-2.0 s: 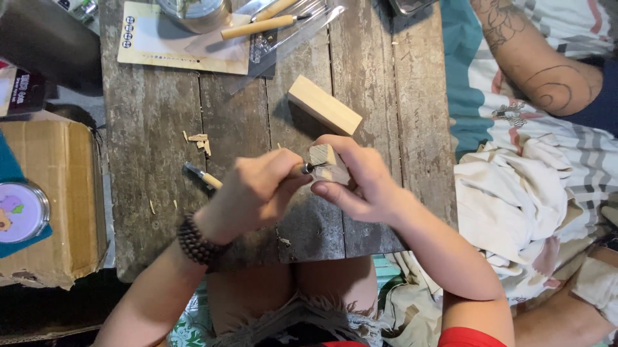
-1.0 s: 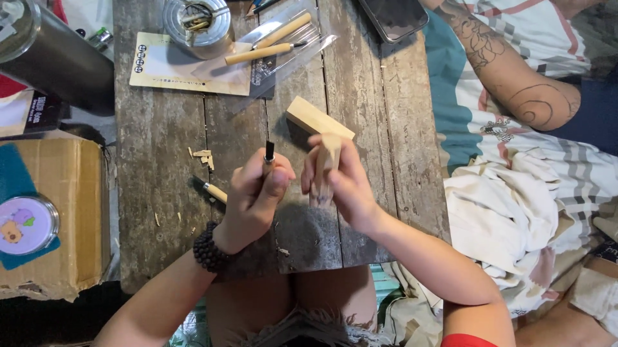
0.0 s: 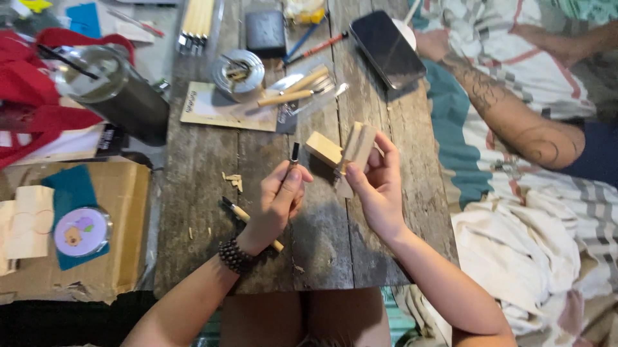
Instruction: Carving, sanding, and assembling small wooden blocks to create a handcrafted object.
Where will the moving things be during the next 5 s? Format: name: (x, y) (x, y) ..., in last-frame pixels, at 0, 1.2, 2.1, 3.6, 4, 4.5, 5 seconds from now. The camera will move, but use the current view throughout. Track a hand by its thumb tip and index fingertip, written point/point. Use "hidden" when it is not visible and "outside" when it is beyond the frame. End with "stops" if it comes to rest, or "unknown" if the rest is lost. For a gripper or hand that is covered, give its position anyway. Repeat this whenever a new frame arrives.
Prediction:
carved wooden block with blue pen markings: (354, 157) (387, 142) (361, 186) (343, 173) (347, 177) (345, 183) (344, 193)
wooden-handled carving chisel: (292, 166) (234, 161) (316, 217) (296, 190) (294, 195) (301, 204) (307, 215)
left hand: (294, 170)/(309, 181) (219, 143)/(246, 146) (314, 212)/(315, 210) (323, 194)/(315, 192) (315, 192)/(320, 199) (322, 206)/(319, 205) (325, 220)/(307, 231)
right hand: (352, 167)/(376, 130) (407, 125)/(386, 138) (386, 175)/(361, 181) (351, 181)/(357, 138) (350, 182)/(366, 135) (328, 207)/(373, 130) (336, 226)/(360, 139)

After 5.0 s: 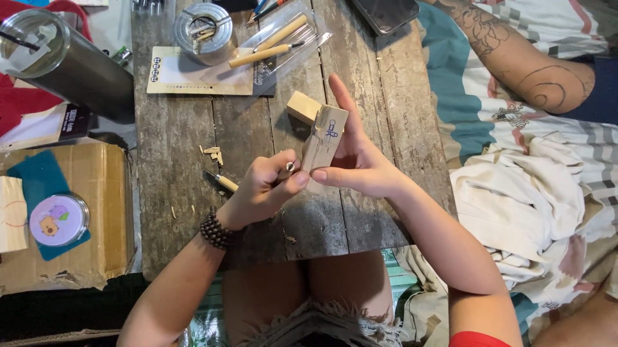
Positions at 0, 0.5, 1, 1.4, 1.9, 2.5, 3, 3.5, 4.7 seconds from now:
carved wooden block with blue pen markings: (323, 143) (322, 147) (317, 144) (318, 152) (322, 137) (312, 151) (317, 147) (313, 150) (307, 157)
wooden-handled carving chisel: (287, 171) (283, 172) (290, 174) (296, 191) (281, 164) (266, 145) (265, 151) (261, 147) (257, 146)
left hand: (307, 174)/(289, 187) (305, 175)/(287, 189) (315, 188)/(286, 202) (324, 198)/(292, 214) (304, 168)/(292, 193) (287, 148)/(290, 151) (287, 141)/(263, 192) (275, 135)/(285, 182) (276, 159)/(267, 132)
right hand: (318, 179)/(335, 79) (317, 177)/(341, 78) (315, 197)/(334, 90) (330, 206)/(324, 101) (321, 186)/(329, 85) (343, 150)/(303, 132) (358, 109)/(318, 126) (356, 112)/(316, 127) (331, 144)/(327, 114)

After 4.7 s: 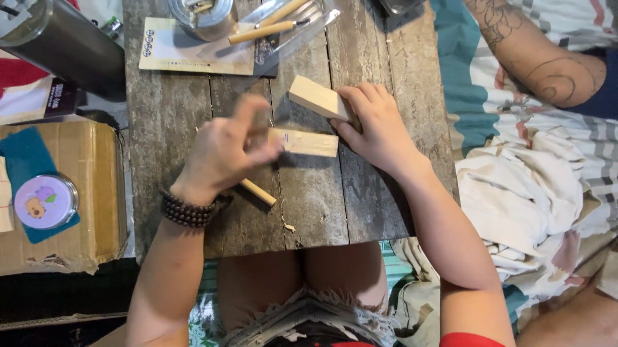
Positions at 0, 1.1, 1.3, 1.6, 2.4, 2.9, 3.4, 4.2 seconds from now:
wooden-handled carving chisel: (259, 125) (312, 119) (313, 134) (325, 151) (316, 146) (326, 157) stops
left hand: (279, 140)/(270, 110) (310, 144)/(324, 121) (311, 148)/(317, 130) (321, 158)/(335, 139) (315, 155)/(325, 134) (320, 167)/(332, 143) (320, 162)/(331, 137) (319, 160)/(330, 137)

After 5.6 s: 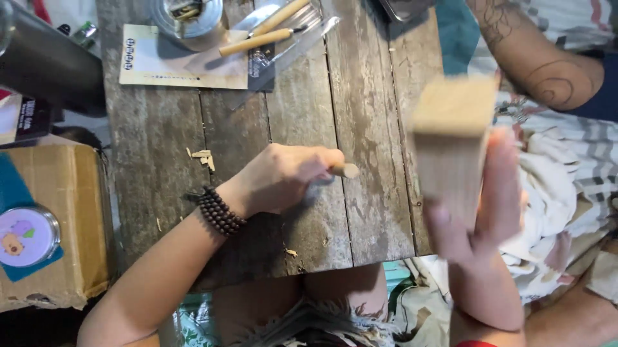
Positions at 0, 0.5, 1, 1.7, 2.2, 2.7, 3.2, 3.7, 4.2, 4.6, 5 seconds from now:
plain rectangular wooden block: (452, 149) (410, 182) (403, 185) (387, 152) (375, 155) (437, 143) (369, 133) (378, 136) (406, 133) (408, 148) (408, 150)
wooden-handled carving chisel: (342, 171) (350, 168) (347, 166) (347, 164) (343, 158) (347, 154) (341, 147) (344, 151) stops
left hand: (330, 170)/(336, 162) (330, 166)/(347, 166) (323, 160)/(345, 163) (327, 162)/(345, 157) (321, 160)/(343, 154) (329, 160)/(348, 148) (339, 158)/(342, 146) (334, 160)/(340, 150) (337, 160)/(342, 152) (337, 159)/(339, 153) (334, 161)/(343, 142)
right hand: (434, 202)/(490, 137) (423, 216)/(437, 159) (409, 233)/(432, 186) (418, 212)/(433, 179) (383, 204)/(383, 149) (442, 181)/(471, 123) (379, 143)/(371, 110) (390, 146)/(378, 114) (417, 155)/(419, 100) (421, 178)/(424, 121) (418, 182)/(422, 130)

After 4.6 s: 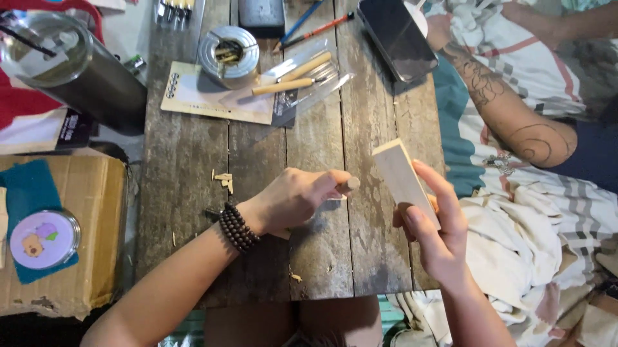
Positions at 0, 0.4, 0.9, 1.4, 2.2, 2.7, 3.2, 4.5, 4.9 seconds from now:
carved wooden block with blue pen markings: (336, 198) (336, 198) (336, 198) (336, 198) (336, 198) (336, 198) (336, 198) (319, 168) (363, 159)
plain rectangular wooden block: (406, 183) (405, 185) (406, 185) (401, 187) (469, 156) (377, 177) (392, 155) (347, 146) (347, 146)
wooden-handled carving chisel: (347, 186) (347, 185) (350, 189) (352, 191) (353, 185) (348, 185) (350, 180) (280, 123) (303, 150)
left hand: (340, 191)/(343, 186) (338, 193)/(347, 176) (338, 193)/(348, 177) (341, 189)/(355, 185) (340, 185)/(349, 178) (339, 187)/(349, 180) (330, 185)/(348, 178) (276, 126)/(292, 121) (296, 148)/(310, 139)
right hand: (416, 210)/(419, 162) (414, 214)/(417, 169) (420, 212)/(423, 166) (416, 215)/(420, 166) (427, 229)/(452, 186) (438, 223)/(424, 174) (410, 212)/(417, 156) (302, 205)/(347, 135) (369, 173)/(356, 124)

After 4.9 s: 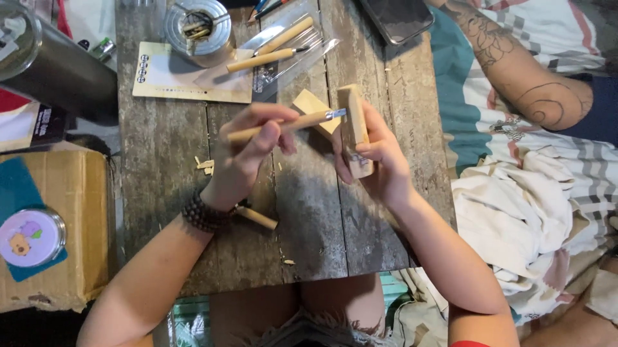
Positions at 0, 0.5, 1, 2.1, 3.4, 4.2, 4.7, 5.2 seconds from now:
carved wooden block with blue pen markings: (355, 131) (364, 156) (353, 158) (346, 175) (337, 163) (325, 168) (310, 170) (299, 177)
wooden-handled carving chisel: (287, 124) (250, 124) (277, 179) (270, 172) (262, 181) (269, 185) (267, 163) (282, 173)
left hand: (278, 123)/(294, 113) (227, 96)/(267, 121) (299, 172)/(311, 162) (297, 148)/(292, 152) (298, 190)/(294, 162) (307, 183)/(298, 162) (301, 167)/(296, 146) (303, 182)/(301, 164)
right hand: (361, 146)/(346, 93) (371, 139)/(337, 147) (362, 139)/(321, 148) (358, 161)/(315, 172) (346, 146)/(315, 161) (336, 152)/(300, 147) (323, 164)/(296, 147) (306, 182)/(291, 148)

